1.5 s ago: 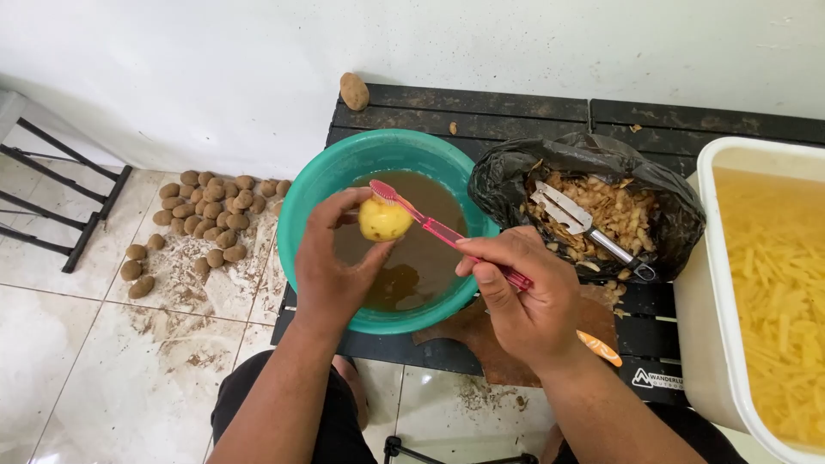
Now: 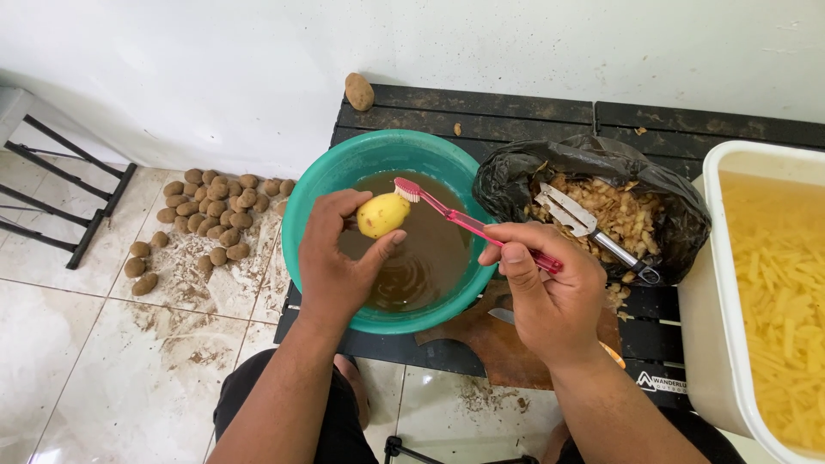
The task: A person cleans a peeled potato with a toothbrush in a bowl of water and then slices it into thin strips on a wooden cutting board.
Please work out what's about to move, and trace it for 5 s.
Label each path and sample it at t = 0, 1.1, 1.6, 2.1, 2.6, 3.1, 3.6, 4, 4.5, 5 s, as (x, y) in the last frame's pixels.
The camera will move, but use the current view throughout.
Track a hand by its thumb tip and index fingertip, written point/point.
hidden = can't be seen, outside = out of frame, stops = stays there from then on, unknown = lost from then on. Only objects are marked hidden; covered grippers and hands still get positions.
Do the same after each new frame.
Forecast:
peeled yellow potato: (383, 215) (370, 213) (370, 215) (396, 227) (384, 221) (401, 234) (399, 244) (402, 253) (548, 337) (526, 327)
pink toothbrush: (474, 226) (485, 237) (457, 297) (473, 272) (491, 254) (530, 252) (520, 249) stops
knife with orange handle: (567, 335) (567, 335) (567, 335) (567, 335) (567, 335) (567, 335) (567, 335) (560, 452) outside outside
left hand: (402, 232)/(364, 193) (390, 226)/(353, 192) (384, 234)/(366, 197) (415, 249)/(395, 202) (403, 244)/(377, 192) (414, 261)/(408, 210) (408, 270)/(406, 221) (409, 273)/(410, 234) (562, 367)/(556, 318) (531, 342)/(528, 304)
right hand: (508, 244)/(488, 232) (527, 249)/(496, 237) (458, 314)/(451, 299) (502, 315)/(483, 284) (523, 273)/(506, 244) (558, 277)/(554, 264) (548, 282)/(554, 263) (574, 363)/(577, 346) (583, 387)/(596, 376) (574, 433)/(574, 372)

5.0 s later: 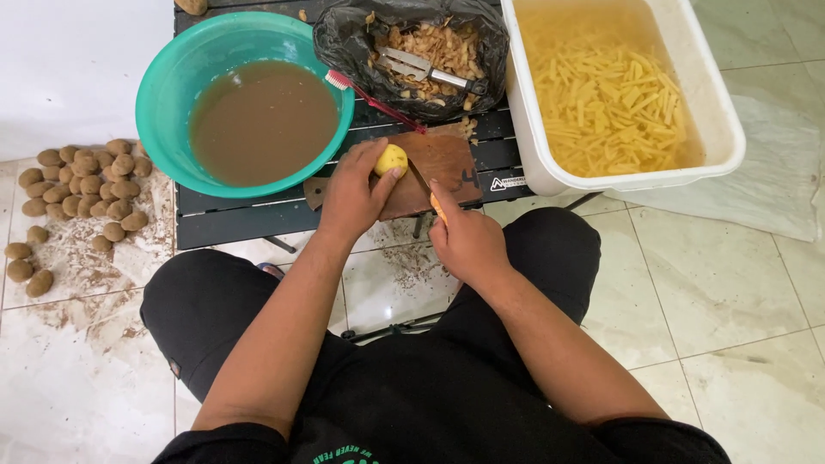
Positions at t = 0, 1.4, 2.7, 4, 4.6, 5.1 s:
peeled yellow potato: (391, 161) (400, 166) (402, 168) stops
knife with orange handle: (429, 195) (408, 180) (407, 183) (408, 192) stops
left hand: (397, 170)/(388, 142) (406, 182)/(394, 151) (401, 185)/(391, 153) (401, 191)/(392, 160) stops
right hand: (439, 222)/(433, 182) (417, 221)/(416, 176) (413, 218)/(409, 179) (419, 232)/(411, 191) stops

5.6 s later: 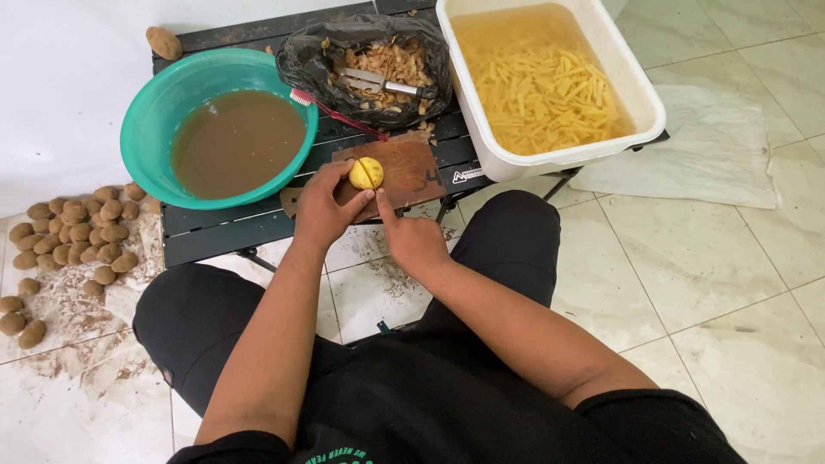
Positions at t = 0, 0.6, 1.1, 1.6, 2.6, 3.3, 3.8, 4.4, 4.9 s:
knife with orange handle: (375, 187) (374, 188) (380, 192) (409, 162) (392, 179) (401, 171) (402, 170) (395, 176) (382, 200)
peeled potato half: hidden hidden (355, 177) (355, 178) (357, 178) (284, 151) (268, 159) (250, 168) (250, 168)
left hand: (372, 192)/(353, 163) (372, 191)/(354, 157) (371, 190)/(353, 159) (370, 192)/(351, 160) (370, 192)/(351, 160) (296, 170)/(274, 126) (290, 162)/(274, 128) (382, 186)/(370, 158) (376, 182)/(354, 147)
right hand: (390, 227)/(382, 192) (390, 225)/(381, 190) (393, 216)/(388, 187) (422, 188)/(415, 156) (405, 202)/(397, 172) (411, 190)/(405, 163) (412, 192)/(408, 162) (404, 202)/(401, 171) (393, 220)/(381, 193)

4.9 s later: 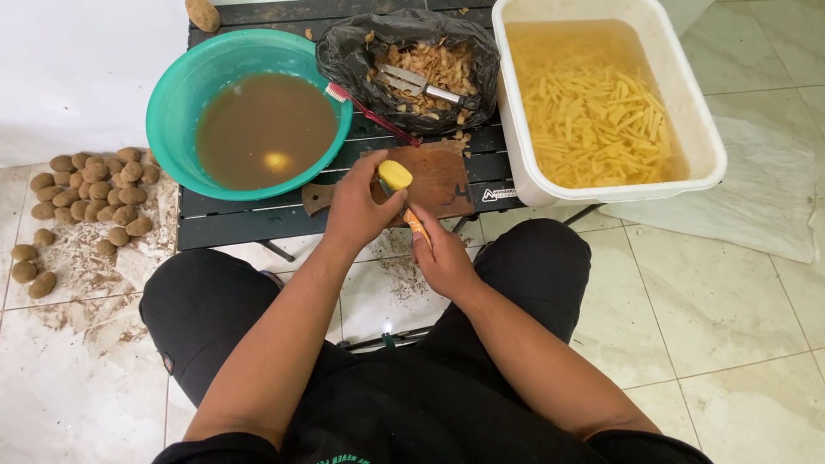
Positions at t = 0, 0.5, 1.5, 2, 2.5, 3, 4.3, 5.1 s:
knife with orange handle: (407, 213) (422, 214) (408, 201) (405, 200) (404, 196) (401, 196) (403, 204) (401, 205)
left hand: (404, 192)/(386, 152) (397, 208)/(380, 165) (399, 198)/(393, 165) (399, 198)/(392, 164) (399, 198)/(392, 164) (396, 201)/(391, 166) stops
right hand: (416, 235)/(408, 204) (434, 243)/(429, 208) (421, 247)/(415, 207) (415, 249)/(411, 205) (412, 242)/(408, 199) (409, 241)/(405, 197) (412, 250)/(409, 207) (411, 253)/(408, 209)

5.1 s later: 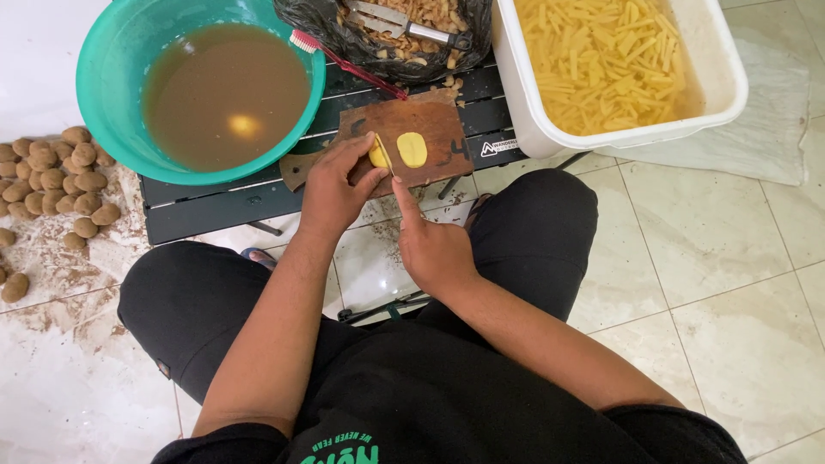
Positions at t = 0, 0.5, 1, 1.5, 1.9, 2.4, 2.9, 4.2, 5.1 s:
knife with orange handle: (392, 174) (388, 167) (387, 167) (387, 168) (406, 169) (430, 175) (392, 175) (388, 170) (379, 166)
right hand: (408, 226)/(401, 178) (406, 221)/(396, 168) (402, 219)/(392, 171) (401, 220)/(391, 172) (420, 217)/(413, 170) (441, 199)/(434, 159) (412, 224)/(400, 178) (403, 219)/(394, 173) (394, 215)/(386, 167)

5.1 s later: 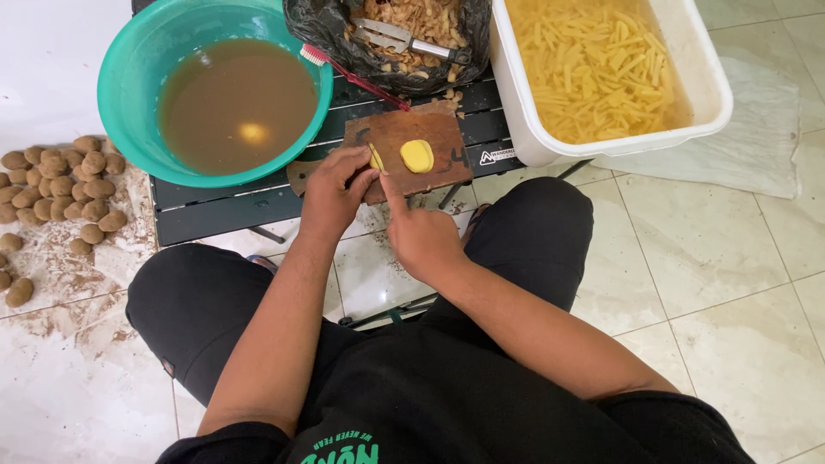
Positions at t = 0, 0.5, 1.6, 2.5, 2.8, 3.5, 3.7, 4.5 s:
knife with orange handle: (382, 171) (383, 175) (390, 184) (404, 199) (398, 192) (386, 188) (384, 189) (379, 183)
left hand: (377, 171)/(369, 151) (379, 173)/(374, 148) (379, 173)/(372, 147) (356, 155)/(360, 141) (373, 180)/(361, 167) stops
right hand: (395, 219)/(388, 172) (397, 225)/(389, 179) (411, 231)/(398, 188) (413, 225)/(403, 187) (415, 234)/(403, 195) (397, 236)/(392, 192) (393, 237)/(389, 195) (387, 236)/(385, 189)

